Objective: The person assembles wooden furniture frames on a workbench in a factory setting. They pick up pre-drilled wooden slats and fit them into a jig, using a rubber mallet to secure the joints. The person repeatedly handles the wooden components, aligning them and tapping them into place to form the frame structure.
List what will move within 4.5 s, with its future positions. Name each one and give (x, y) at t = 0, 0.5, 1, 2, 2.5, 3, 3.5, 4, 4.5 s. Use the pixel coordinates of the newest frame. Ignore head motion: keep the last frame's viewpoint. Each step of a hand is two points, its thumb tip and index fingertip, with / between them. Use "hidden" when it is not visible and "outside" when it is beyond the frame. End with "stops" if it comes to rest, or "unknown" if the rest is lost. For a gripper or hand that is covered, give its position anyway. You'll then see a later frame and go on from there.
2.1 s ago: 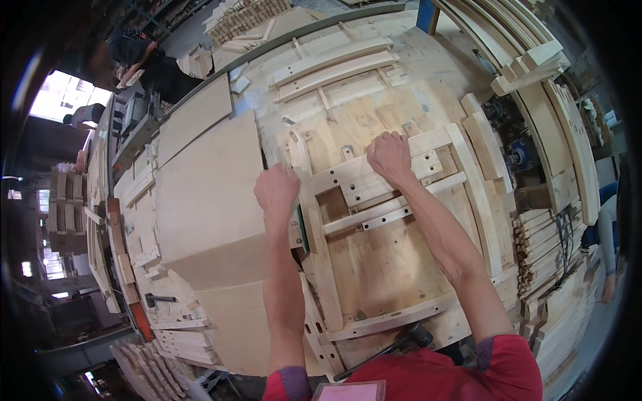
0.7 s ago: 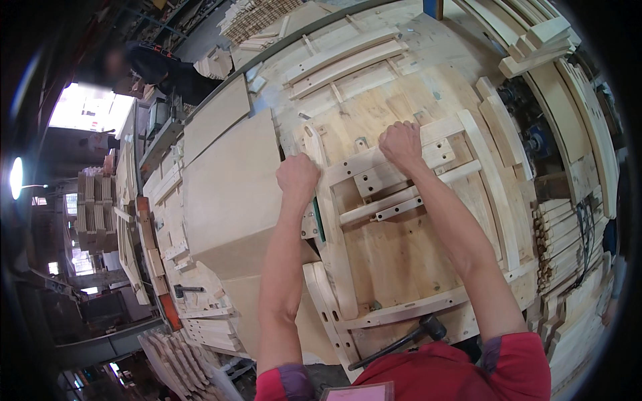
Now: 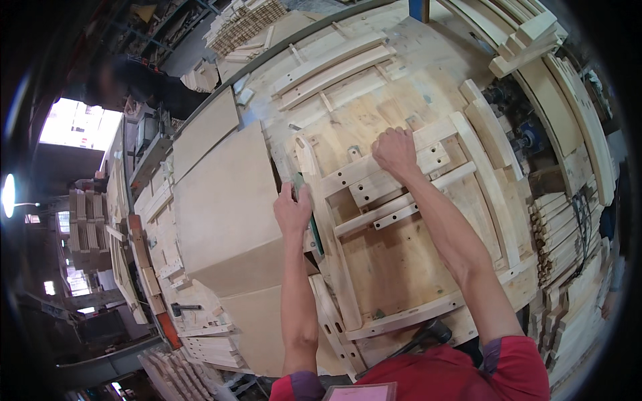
green sandpaper piece: (297, 186) (300, 190) (300, 189) (324, 186) (427, 260) stops
assembled wooden chair frame: (404, 200) (405, 201) (405, 201) (418, 232) (405, 191) (402, 253) (477, 192) hidden hidden
left hand: (302, 186)/(297, 187) (305, 194)/(301, 184) (305, 195)/(301, 185) (325, 197)/(324, 203) (346, 274)/(325, 272) (339, 283)/(326, 280) (343, 254)/(298, 252) (335, 312)/(301, 306) (363, 320)/(345, 314)
right hand: (378, 141)/(385, 145) (379, 140)/(385, 143) (380, 140)/(385, 145) (492, 221)/(511, 199) (496, 214)/(497, 204) (510, 237)/(516, 213) (555, 237)/(554, 207) unknown

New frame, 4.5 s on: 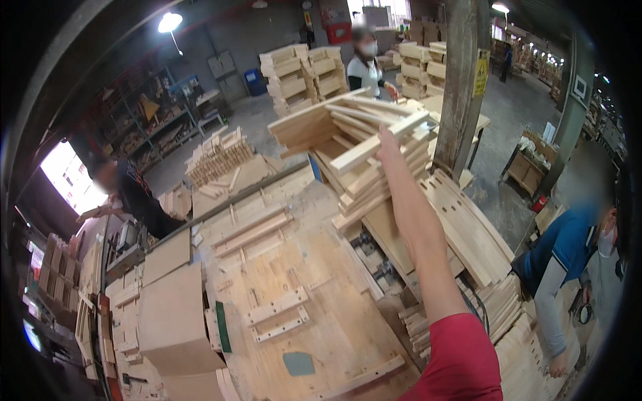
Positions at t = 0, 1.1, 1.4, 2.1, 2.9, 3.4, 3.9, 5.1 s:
assembled wooden chair frame: (351, 120) (342, 142) stops
curved slotted wooden post: (223, 386) outside outside (255, 400) (274, 382) (257, 381) (246, 380) (230, 337)
curved slotted wooden post: (457, 231) (446, 240) (377, 307) hidden hidden hidden hidden (345, 303)
left hand: outside/(241, 398) outside outside outside outside outside outside (250, 366)/(238, 366)
right hand: (379, 120)/(382, 128) (475, 275)/(479, 255) (394, 349)/(397, 327) outside/(248, 387) outside outside outside (363, 324)/(371, 309)

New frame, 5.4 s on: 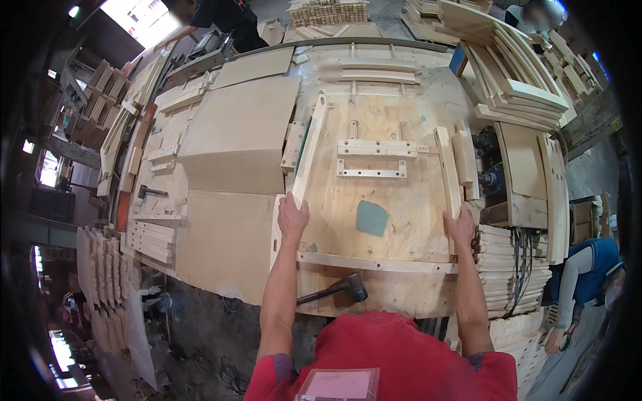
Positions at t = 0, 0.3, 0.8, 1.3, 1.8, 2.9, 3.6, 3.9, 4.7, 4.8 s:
curved slotted wooden post: (307, 158) (309, 155) (317, 141) (320, 149) (318, 150) (317, 148) (304, 157) stops
curved slotted wooden post: (449, 178) (451, 181) (451, 179) hidden hidden (445, 168) (445, 168) (455, 169) (455, 187) (457, 191)
wide wooden cross rail: (369, 77) (369, 77) (369, 77) (363, 86) (363, 73) (383, 127) (375, 129) (386, 134) (388, 143) (389, 137)
left hand: (307, 201)/(293, 192) (309, 202)/(292, 191) (319, 154)/(297, 134) (327, 156)/(307, 140) (324, 158)/(304, 137) (318, 159)/(302, 139) (321, 155)/(304, 135) (387, 130)/(381, 127) (383, 135)/(381, 132) (375, 130)/(373, 118)
right hand: (447, 211)/(459, 203) (447, 211)/(459, 202) (451, 209)/(469, 199) (395, 95)/(398, 77) (383, 60)/(376, 50) (395, 137)/(392, 126) (411, 156)/(420, 141) (453, 208)/(470, 199) (450, 221)/(463, 213) (459, 224)/(469, 213)

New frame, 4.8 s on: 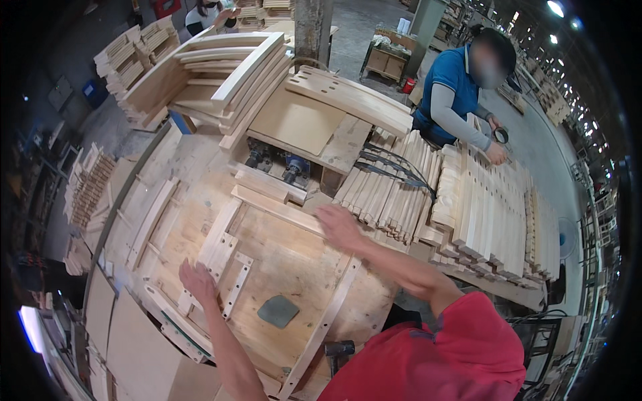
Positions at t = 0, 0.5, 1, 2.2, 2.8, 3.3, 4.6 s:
curved slotted wooden post: (191, 331) (191, 331) (191, 331) (205, 331) (191, 334) stops
thin wooden slat: hidden (354, 201) (272, 270) (243, 274) stops
left hand: (198, 263)/(186, 257) (311, 290)/(297, 280) (238, 309)/(236, 299) (254, 360)/(235, 365) (198, 279)/(182, 273) (213, 250)/(204, 244) (215, 249)/(204, 244)
right hand: (322, 225)/(316, 210) (319, 258)/(317, 250) (270, 291)/(257, 286) (226, 320)/(217, 315) (247, 294)/(237, 279) (319, 239)/(323, 217) (319, 242)/(321, 225)

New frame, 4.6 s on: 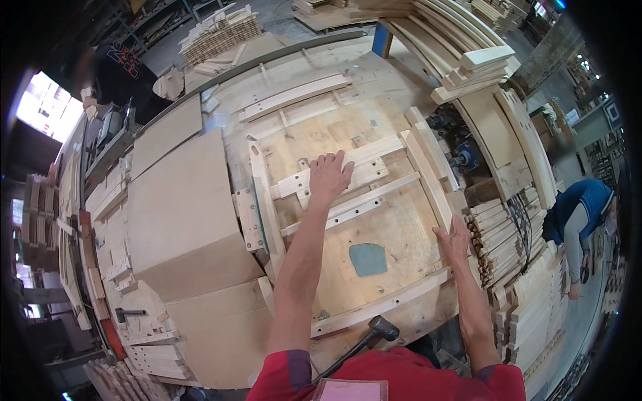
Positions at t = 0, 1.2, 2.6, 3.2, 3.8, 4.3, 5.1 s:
left hand: (351, 163)/(340, 151) (394, 191)/(390, 181) (288, 271)/(265, 264) stops
right hand: (437, 228)/(447, 217) (427, 230)/(444, 218) (294, 233)/(293, 229) (294, 232)/(291, 228) (320, 166)/(324, 153) (327, 160)/(334, 161) (327, 161)/(333, 160)

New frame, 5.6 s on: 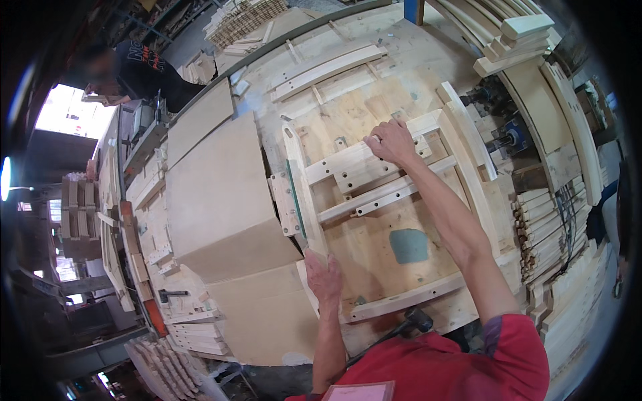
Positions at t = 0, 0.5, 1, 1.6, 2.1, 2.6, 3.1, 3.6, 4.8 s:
curved slotted wooden post: (305, 200) (307, 200) (297, 209) (270, 175) hidden outside outside stops
curved slotted wooden post: (471, 178) (471, 178) (471, 178) (518, 195) hidden hidden hidden hidden hidden
wide wooden cross rail: (373, 146) (378, 145) (375, 146) (390, 126) hidden hidden hidden hidden hidden
thin wooden slat: (387, 189) (387, 189) (387, 189) (400, 170) hidden outside outside stops
curved slotted wooden post: (310, 296) (310, 296) (310, 296) hidden hidden hidden (313, 304) (315, 307) (305, 184)
curved slotted wooden post: (579, 130) (579, 130) (579, 130) (579, 130) (579, 130) (579, 130) (574, 125) (579, 134) (470, 161)
left hand: (332, 256)/(307, 249) (332, 253)/(306, 246) (327, 253)/(304, 243) (324, 242)/(299, 231) (296, 174)/(225, 133) (335, 299)/(321, 291) (327, 333)/(310, 335) (337, 354)/(327, 352) (330, 238)/(313, 239)
right hand: (366, 140)/(374, 137) (368, 136)/(378, 135) (397, 166)/(407, 143) (485, 220)/(502, 197) (568, 40)/(561, 48) outside (574, 149)/(580, 133) (581, 167)/(587, 155) (479, 196)/(493, 173)

